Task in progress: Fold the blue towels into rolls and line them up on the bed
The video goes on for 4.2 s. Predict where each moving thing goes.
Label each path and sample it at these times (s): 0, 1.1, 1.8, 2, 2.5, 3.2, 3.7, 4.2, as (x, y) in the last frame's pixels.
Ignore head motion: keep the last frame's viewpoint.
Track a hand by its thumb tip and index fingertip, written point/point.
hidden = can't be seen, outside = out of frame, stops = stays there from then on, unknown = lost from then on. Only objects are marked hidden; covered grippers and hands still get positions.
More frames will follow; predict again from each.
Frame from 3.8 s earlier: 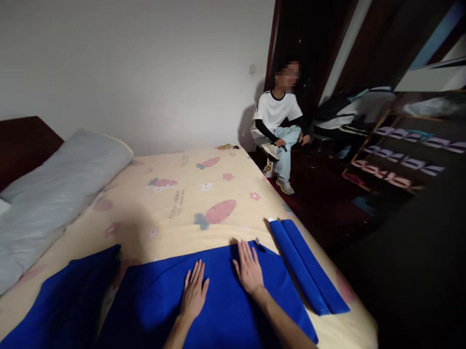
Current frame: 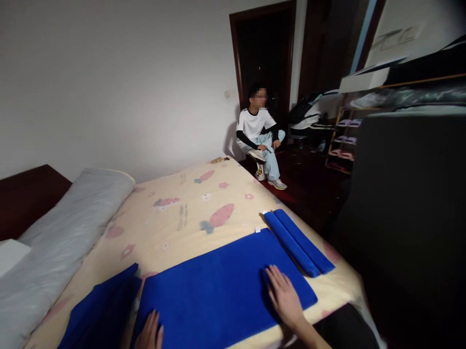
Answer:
left hand: (167, 321)/(168, 304) (178, 333)/(173, 312) (183, 318)/(183, 297) (215, 305)/(216, 285) (224, 307)/(223, 287) stops
right hand: (267, 287)/(263, 270) (260, 291)/(260, 272) (265, 286)/(263, 268) (236, 297)/(225, 279) (227, 305)/(221, 286) stops

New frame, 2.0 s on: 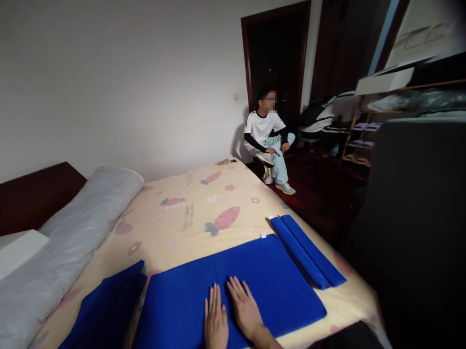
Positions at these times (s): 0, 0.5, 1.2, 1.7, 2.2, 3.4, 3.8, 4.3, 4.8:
left hand: (218, 310)/(218, 290) (227, 312)/(225, 292) (227, 312)/(225, 292) (226, 312)/(226, 292) (226, 312)/(226, 292) (226, 311)/(225, 292) stops
right hand: (239, 303)/(228, 284) (230, 310)/(223, 290) (229, 310)/(223, 290) (230, 310)/(223, 290) (231, 311)/(223, 290) (230, 310)/(223, 290) (231, 310)/(223, 291) (233, 309)/(231, 287) (283, 293)/(284, 274)

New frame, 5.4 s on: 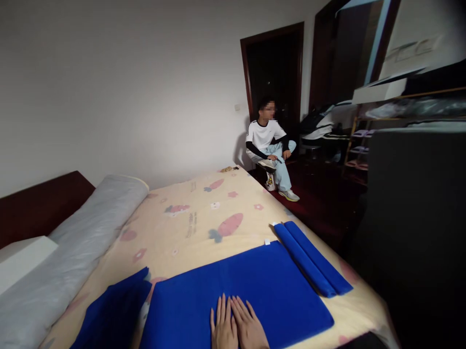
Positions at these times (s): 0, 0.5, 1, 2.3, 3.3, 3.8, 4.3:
right hand: (235, 322)/(227, 302) (281, 311)/(280, 289) (264, 311)/(262, 288) (235, 281)/(230, 266) (269, 255)/(272, 242) (270, 284)/(266, 271) (218, 313)/(212, 303)

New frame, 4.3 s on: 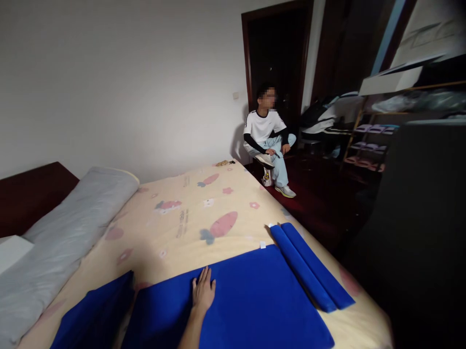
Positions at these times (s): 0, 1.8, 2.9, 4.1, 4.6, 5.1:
blue towel with white tag: (222, 304) (216, 317) outside outside (208, 268) (238, 311)
left hand: (212, 280)/(212, 269) (174, 255)/(173, 259) outside/(134, 331) (145, 335)/(145, 321) (134, 292)/(136, 281) outside

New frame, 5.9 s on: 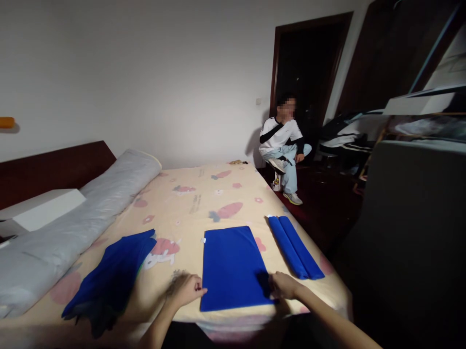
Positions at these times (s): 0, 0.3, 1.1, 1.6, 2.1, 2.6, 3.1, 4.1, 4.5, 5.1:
left hand: (203, 290)/(200, 293) (214, 264)/(221, 253) (228, 283)/(231, 267) (226, 286)/(228, 270) (216, 293)/(215, 276) (235, 295)/(235, 277) (225, 296)/(224, 278) (229, 274)/(232, 259) (216, 277)/(214, 263) (211, 256)/(208, 244)
right hand: (275, 294)/(274, 291) (249, 267)/(241, 257) (234, 286)/(229, 270) (236, 285)/(233, 270) (251, 286)/(252, 270) (238, 294)/(232, 277) (245, 292)/(245, 275) (235, 275)/(230, 261) (252, 273)/(253, 260) (250, 256)/(250, 245)

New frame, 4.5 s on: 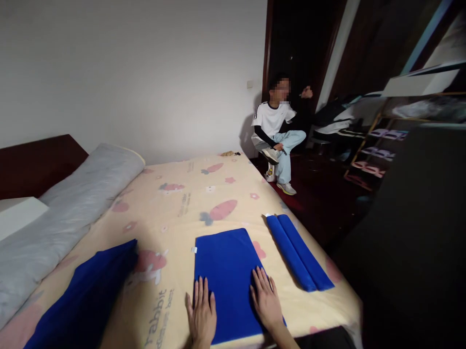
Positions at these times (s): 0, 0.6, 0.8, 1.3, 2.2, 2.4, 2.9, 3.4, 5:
left hand: (210, 296)/(206, 279) (203, 269)/(199, 255) (215, 258)/(215, 244) (205, 248)/(201, 237) (205, 246)/(201, 236) (204, 246)/(200, 236) (226, 265)/(224, 251) (204, 294)/(206, 275) (190, 333)/(197, 330)
right hand: (251, 286)/(252, 270) (247, 266)/(247, 251) (228, 261)/(223, 248) (242, 241)/(243, 229) (237, 240)/(238, 229) (238, 239)/(240, 229) (230, 264)/(226, 251) (255, 282)/(249, 268) (283, 312)/(279, 311)

